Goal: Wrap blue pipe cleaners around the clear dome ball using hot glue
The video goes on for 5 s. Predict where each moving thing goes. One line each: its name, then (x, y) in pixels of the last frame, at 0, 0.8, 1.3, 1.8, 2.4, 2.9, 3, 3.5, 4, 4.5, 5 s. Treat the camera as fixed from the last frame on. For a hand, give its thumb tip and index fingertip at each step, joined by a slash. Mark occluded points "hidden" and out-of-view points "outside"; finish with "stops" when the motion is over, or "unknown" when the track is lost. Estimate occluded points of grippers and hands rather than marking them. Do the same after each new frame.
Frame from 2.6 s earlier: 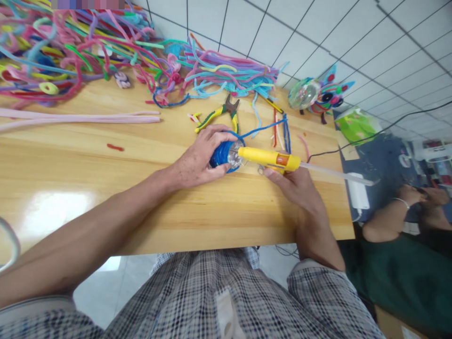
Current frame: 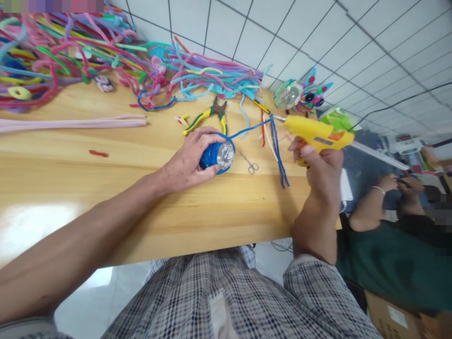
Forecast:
yellow hot glue gun: (318, 135) (316, 144) (315, 149) stops
small metal scissors: (250, 164) (250, 164) (250, 164) (249, 162) (251, 161) (245, 155) (242, 152) (237, 152) (238, 152) (246, 146) (243, 150)

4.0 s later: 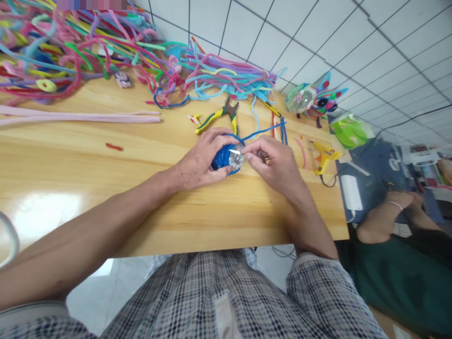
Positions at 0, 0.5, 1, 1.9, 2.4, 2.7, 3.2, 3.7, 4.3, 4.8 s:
small metal scissors: (249, 153) (259, 148) (254, 152) (251, 153) (255, 164) (246, 168) (244, 168) (246, 165) (247, 164) (251, 161)
right hand: (246, 153)/(241, 157) (254, 145)/(252, 150) (241, 140)/(245, 145) (240, 137)/(247, 144) (243, 163)/(243, 163) (240, 167)/(238, 167) (240, 165)/(236, 171) (243, 162)/(239, 169) (245, 162)/(239, 170) (248, 159)/(243, 164)

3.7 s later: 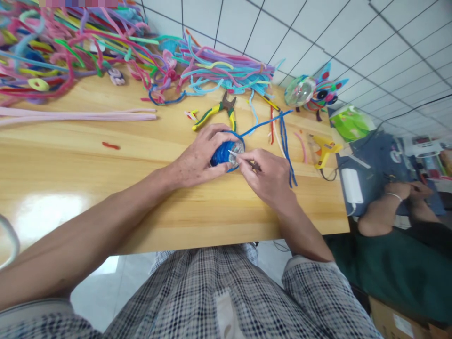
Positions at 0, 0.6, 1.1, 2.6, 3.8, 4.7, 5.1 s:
small metal scissors: (244, 160) (246, 160) (249, 155) (253, 154) (254, 151) (267, 147) (270, 157)
right hand: (241, 157)/(237, 164) (243, 157)/(238, 166) (246, 154)/(241, 159) (242, 152)/(243, 157) (242, 150)/(243, 154) (256, 147)/(259, 148) (252, 147)/(249, 140)

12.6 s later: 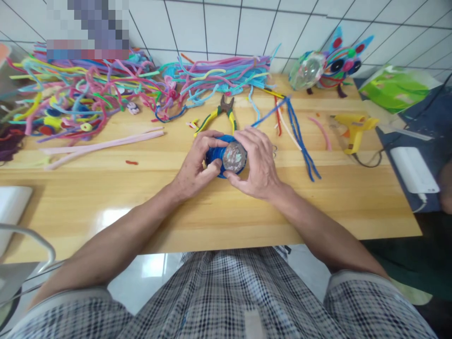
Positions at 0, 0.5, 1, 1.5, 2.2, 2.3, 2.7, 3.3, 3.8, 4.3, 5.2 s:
blue pipe cleaner: (268, 115) (279, 156) (279, 155) (277, 155) (276, 156) (277, 157) (274, 157) hidden hidden hidden hidden
left hand: (223, 162)/(227, 147) (223, 162)/(227, 147) (222, 161)/(230, 144) (222, 161)/(229, 145) (221, 160)/(229, 145) (221, 160)/(229, 145) (222, 160)/(229, 146) (224, 163)/(228, 145) (224, 165)/(226, 149) (224, 164)/(227, 149) (222, 152)/(219, 141)
right hand: (225, 174)/(228, 136) (228, 172)/(228, 140) (229, 171)/(227, 141) (228, 172)/(225, 141) (229, 172)/(225, 142) (229, 172)/(225, 142) (229, 174)/(226, 140) (231, 171)/(226, 141) (231, 173)/(225, 145) (231, 171)/(225, 143) (228, 175)/(218, 150)

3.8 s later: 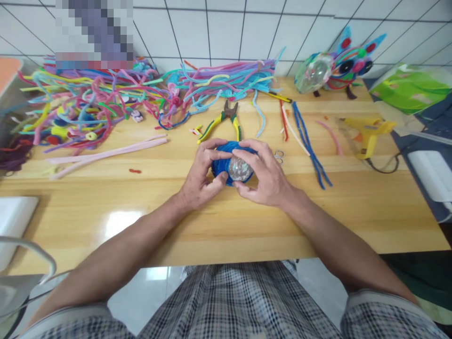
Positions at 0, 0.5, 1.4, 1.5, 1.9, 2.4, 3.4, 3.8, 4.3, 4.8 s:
clear dome ball wrapped in blue: (234, 165) (233, 165) (230, 168) (229, 168) (228, 166) (227, 165) (224, 163) (225, 163) (227, 163) (231, 165)
left hand: (229, 174)/(230, 158) (228, 174)/(232, 157) (227, 162)/(223, 149) (226, 163)/(227, 144) (224, 163)/(224, 144) (223, 164)/(225, 143) (222, 159)/(222, 140) (222, 160)/(222, 141) (226, 161)/(223, 140) (230, 168)/(224, 144)
right hand: (236, 181)/(229, 153) (236, 180)/(229, 152) (233, 183)/(222, 159) (233, 184)/(221, 161) (233, 182)/(229, 150) (234, 180)/(228, 153) (235, 179)/(229, 151) (234, 180)/(230, 153) (233, 180)/(231, 151) (230, 177)/(235, 155)

